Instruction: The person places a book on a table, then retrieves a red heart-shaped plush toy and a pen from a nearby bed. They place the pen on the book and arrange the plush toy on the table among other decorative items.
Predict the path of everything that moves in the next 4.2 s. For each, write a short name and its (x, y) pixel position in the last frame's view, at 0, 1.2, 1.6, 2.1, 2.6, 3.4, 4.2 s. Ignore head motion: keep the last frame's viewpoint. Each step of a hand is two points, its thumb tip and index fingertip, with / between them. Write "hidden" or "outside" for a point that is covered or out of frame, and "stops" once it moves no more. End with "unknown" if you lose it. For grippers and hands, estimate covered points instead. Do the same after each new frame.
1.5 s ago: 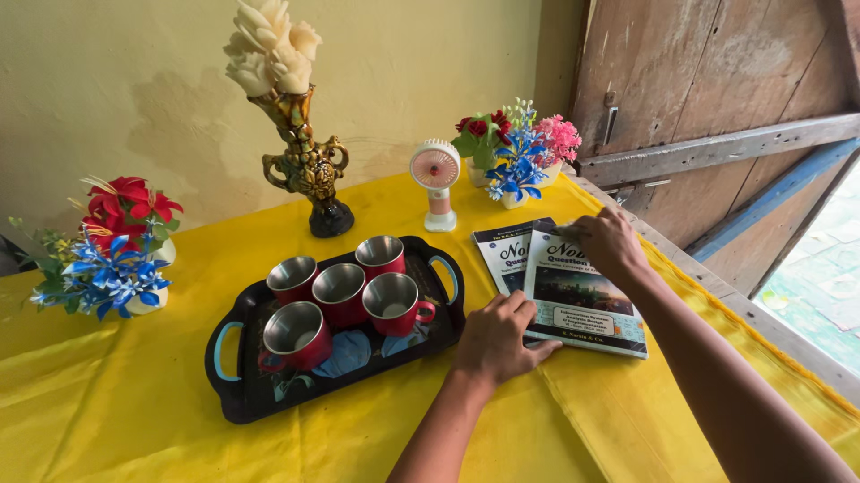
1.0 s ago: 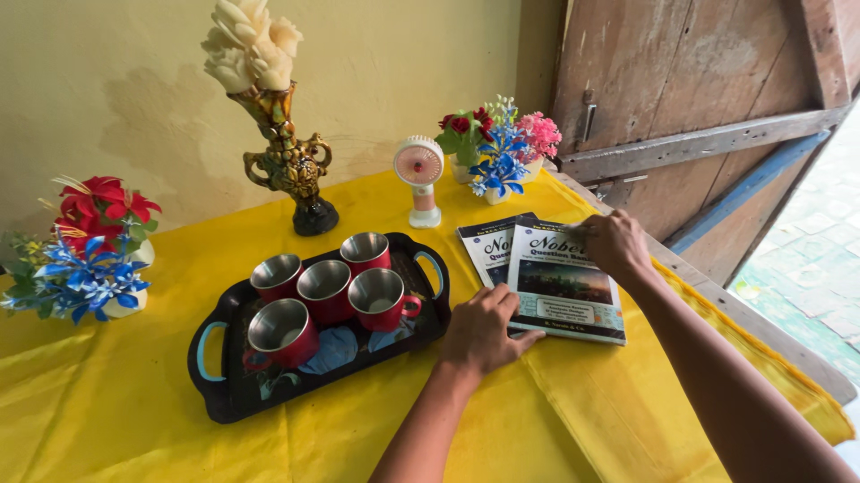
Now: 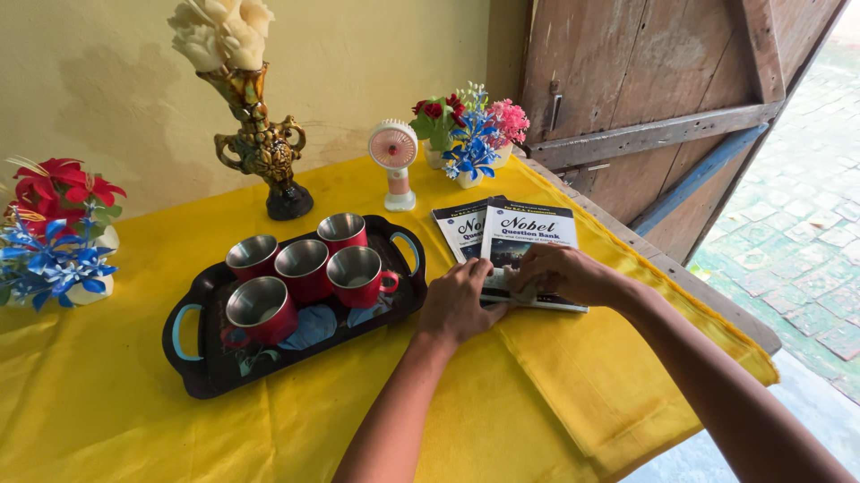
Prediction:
small grey-brown wiping cloth: (525, 287) (525, 272) (496, 271) (488, 248) (483, 210) (545, 207) (550, 254)
left hand: (509, 307)/(487, 270) (506, 306)/(486, 282) (505, 304)/(486, 279) (504, 303)/(480, 286) stops
right hand: (541, 286)/(515, 286) (545, 271)/(526, 259) (510, 274)/(490, 263) (494, 249)/(484, 238) (495, 211)/(483, 203) (547, 209)/(550, 208) (562, 256)/(548, 242)

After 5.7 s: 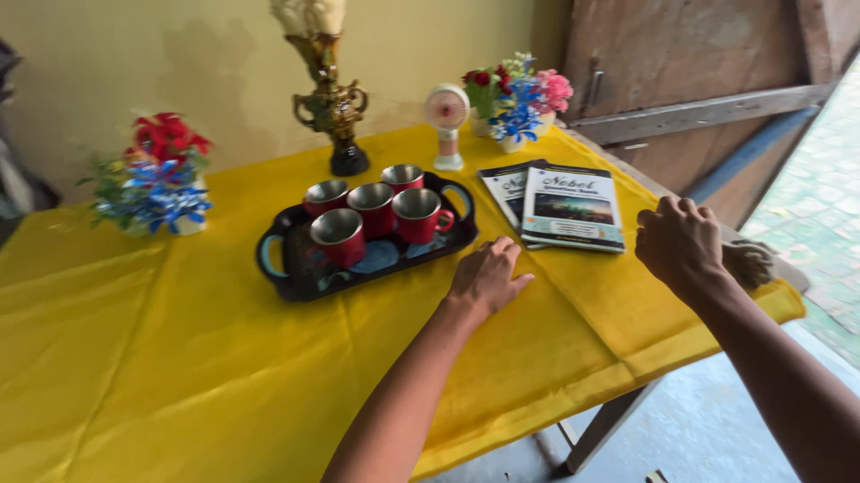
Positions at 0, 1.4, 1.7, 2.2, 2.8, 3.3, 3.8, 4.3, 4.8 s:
left hand: (531, 276)/(513, 252) outside/(324, 479) outside outside unknown
right hand: (640, 232)/(647, 226) (473, 404)/(467, 401) outside outside outside outside outside outside outside

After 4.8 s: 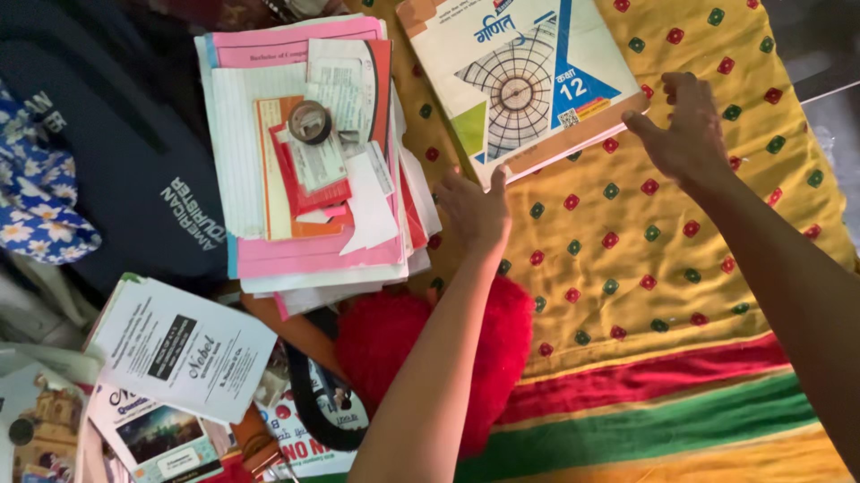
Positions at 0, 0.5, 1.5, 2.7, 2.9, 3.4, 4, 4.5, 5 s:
thick class 12 maths textbook: (521, 74) (543, 70) (596, 151) (759, 313) (838, 364) outside hidden hidden hidden
left hand: (501, 173)/(455, 173) (526, 157)/(477, 168) (554, 202)/(529, 199) (621, 373)/(600, 282) (664, 406)/(635, 303) outside unknown
right hand: (629, 121)/(665, 82) (630, 85)/(658, 87) (680, 186)/(667, 207) outside/(799, 311) outside outside unknown

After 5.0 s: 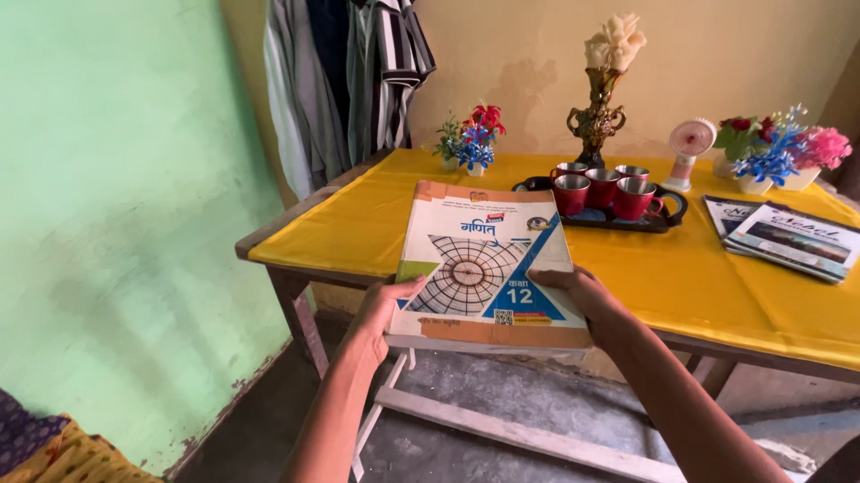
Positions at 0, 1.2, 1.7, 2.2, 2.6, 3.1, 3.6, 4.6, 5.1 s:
thick class 12 maths textbook: (484, 266) (479, 194) (471, 195) (459, 194) (463, 194) (464, 194) (463, 197) (465, 194) (458, 188)
left hand: (421, 278)/(430, 282) (433, 200)/(433, 207) (428, 200)/(430, 205) (419, 198)/(420, 205) (424, 197)/(426, 204) (426, 197)/(426, 202) (424, 200)/(422, 198) (421, 200)/(423, 187) (420, 198)/(424, 189)
right hand: (532, 275)/(527, 279) (513, 195)/(507, 202) (505, 194)/(500, 199) (491, 194)/(488, 202) (492, 195)/(491, 203) (492, 195)/(493, 202) (493, 195)/(494, 206) (490, 199)/(511, 195) (492, 206)/(503, 194)

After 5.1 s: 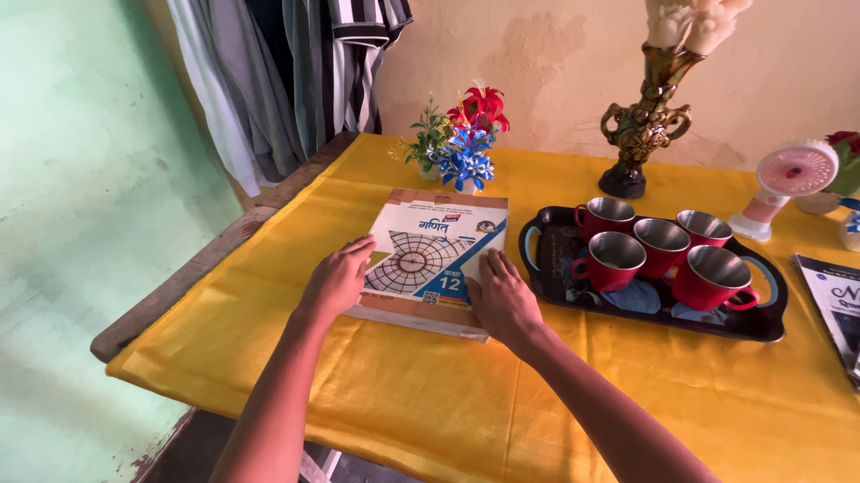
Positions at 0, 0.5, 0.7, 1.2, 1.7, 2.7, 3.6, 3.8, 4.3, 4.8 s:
small grey-brown wiping cloth: hidden hidden hidden outside outside outside (647, 244) (540, 260) (433, 287) (434, 256)
left hand: (364, 260)/(372, 243) (419, 249)/(423, 233) (493, 245)/(498, 227) (736, 322)/(752, 305) outside outside (534, 257)/(542, 239) (427, 240)/(427, 220) (370, 247)/(366, 231) (362, 242)/(357, 233)
right hand: (469, 279)/(486, 256) (499, 283)/(499, 253) (546, 280)/(542, 248) (786, 300)/(782, 281) outside outside (627, 244)/(627, 221) (534, 260)/(528, 237) (446, 289)/(436, 274) (444, 257)/(436, 249)

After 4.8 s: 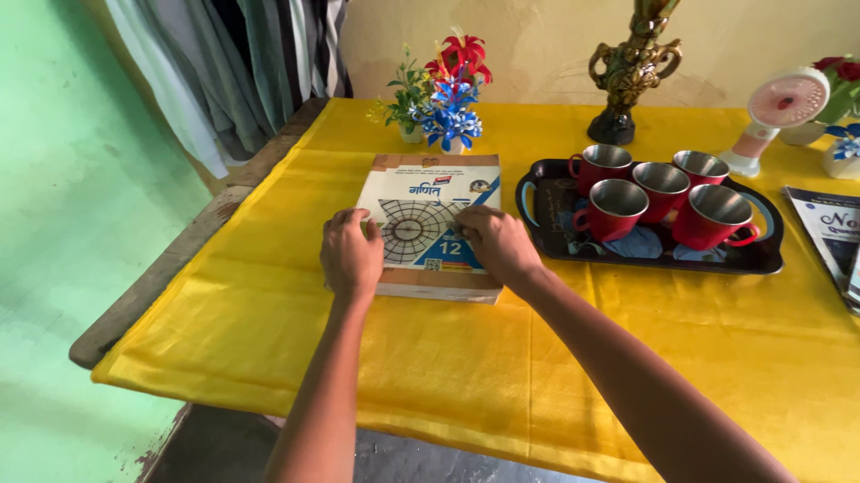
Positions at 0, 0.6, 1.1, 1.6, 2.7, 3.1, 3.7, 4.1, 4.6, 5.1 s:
small grey-brown wiping cloth: (462, 228) (446, 232) (456, 205) (447, 207) (467, 172) (464, 168) (430, 166) (401, 171) (386, 167) (372, 174)
left hand: (371, 222)/(363, 213) (367, 223)/(366, 220) (367, 228)/(362, 216) (368, 227)/(365, 231) (365, 225)/(360, 216) (364, 225)/(359, 218) (361, 223)/(361, 219) (356, 222)/(360, 216) (354, 227)/(359, 214) (351, 235)/(352, 209)
right hand: (463, 229)/(452, 221) (451, 230)/(439, 229) (471, 208)/(457, 206) (461, 205)/(443, 206) (484, 185)/(466, 179) (476, 187)/(461, 175) (446, 183)/(426, 173) (423, 181)/(405, 173) (399, 177)/(384, 167) (386, 186)/(369, 177)

